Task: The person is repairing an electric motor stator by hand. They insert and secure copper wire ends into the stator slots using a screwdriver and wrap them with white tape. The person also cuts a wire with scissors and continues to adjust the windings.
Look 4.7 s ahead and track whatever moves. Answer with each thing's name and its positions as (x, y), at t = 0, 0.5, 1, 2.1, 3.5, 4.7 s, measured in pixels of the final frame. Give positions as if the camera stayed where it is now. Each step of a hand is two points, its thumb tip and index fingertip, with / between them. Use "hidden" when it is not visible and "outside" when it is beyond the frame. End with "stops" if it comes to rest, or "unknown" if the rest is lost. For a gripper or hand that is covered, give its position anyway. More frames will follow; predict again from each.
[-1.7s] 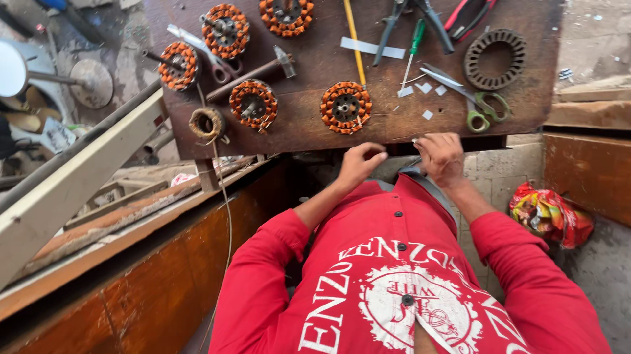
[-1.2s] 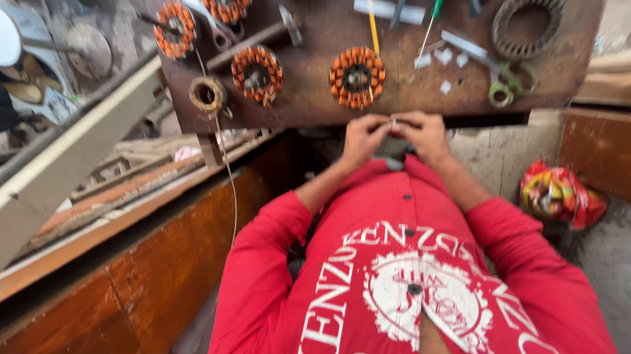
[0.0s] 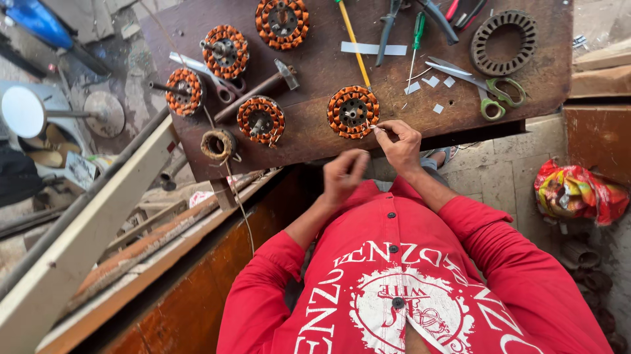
copper-wound motor stator: (353, 112) (353, 112) (338, 117) (348, 113) (357, 110) (357, 110)
left hand: (365, 156)/(364, 152) (331, 143)/(330, 140) (331, 144)/(321, 116) (338, 144)/(331, 117) (383, 142)/(377, 143) (341, 148)/(340, 145)
right hand: (377, 128)/(379, 125) (364, 134)/(368, 130) (361, 137)/(360, 129) (371, 137)/(370, 128) (401, 141)/(403, 134) (379, 119)/(380, 116)

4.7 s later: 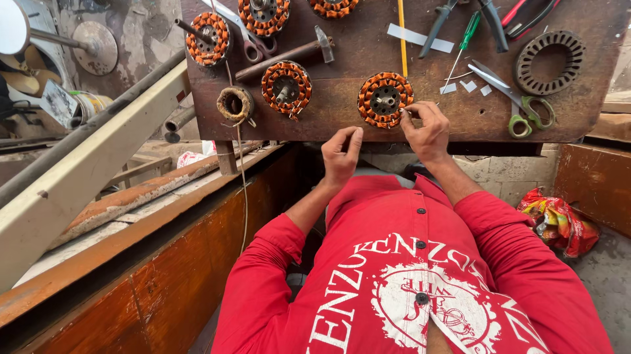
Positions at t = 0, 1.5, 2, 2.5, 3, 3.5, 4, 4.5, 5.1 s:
copper-wound motor stator: (385, 100) (385, 100) (385, 100) (385, 100) (385, 104) (405, 117) (406, 123) (401, 129) (412, 132)
small green-handled screwdriver: (462, 47) (462, 47) (462, 47) (462, 47) (457, 50) (447, 97) (453, 92) (430, 101) (440, 108)
left hand: (360, 131)/(359, 128) (393, 133)/(396, 106) (392, 121)/(397, 115) (395, 127)/(398, 120) (393, 111)/(389, 95) (387, 74)/(399, 94) (391, 77)/(403, 96) (387, 87)/(401, 105) (395, 88)/(407, 104)
right hand: (404, 111)/(407, 107) (400, 132)/(400, 122) (399, 127)/(401, 122) (402, 127)/(400, 118) (451, 76)/(459, 62) (420, 128)/(430, 109) (417, 124)/(425, 101) (405, 138)/(420, 101) (415, 147)/(427, 116)

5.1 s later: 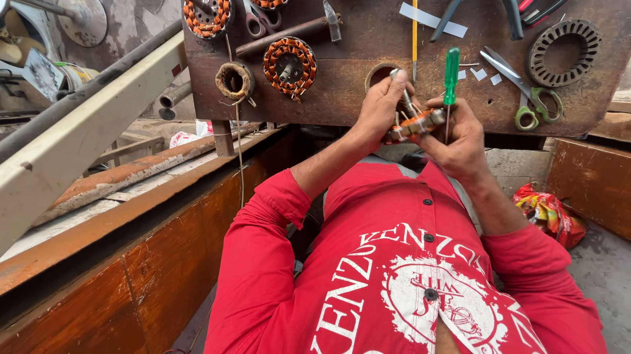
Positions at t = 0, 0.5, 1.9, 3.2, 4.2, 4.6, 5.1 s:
copper-wound motor stator: (414, 124) (421, 133) (417, 141) (411, 138) (394, 80) (389, 82) (389, 82)
small green-handled screwdriver: (450, 95) (553, 149) (521, 184) (523, 186) (461, 75) stops
left hand: (400, 76)/(410, 94) (426, 119)/(425, 113) (429, 158)/(428, 133) (419, 137)/(417, 127) (383, 94)/(381, 76) (392, 117)/(401, 96) (395, 113)/(405, 99)
right hand: (417, 138)/(430, 107) (480, 158)/(503, 149) (443, 182)/(461, 177) (439, 169)/(455, 169) (408, 112)/(402, 95) (402, 119)/(407, 100) (407, 111)/(404, 106)

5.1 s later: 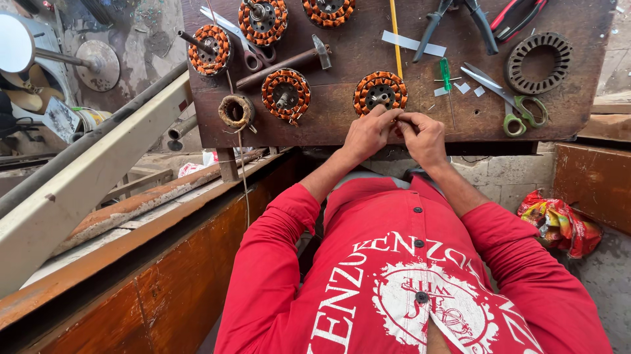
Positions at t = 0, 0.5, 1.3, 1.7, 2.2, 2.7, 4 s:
copper-wound motor stator: (381, 95) (381, 95) (381, 95) (388, 90) outside outside hidden
left hand: (390, 124)/(398, 110) (395, 123)/(396, 115) (390, 121)/(382, 106) (397, 92)/(394, 81) outside outside outside
right hand: (401, 121)/(398, 117) (401, 119)/(403, 109) (405, 120)/(411, 106) (454, 129)/(455, 122) (451, 130)/(449, 126) (440, 141)/(442, 136) (397, 185)/(401, 189)

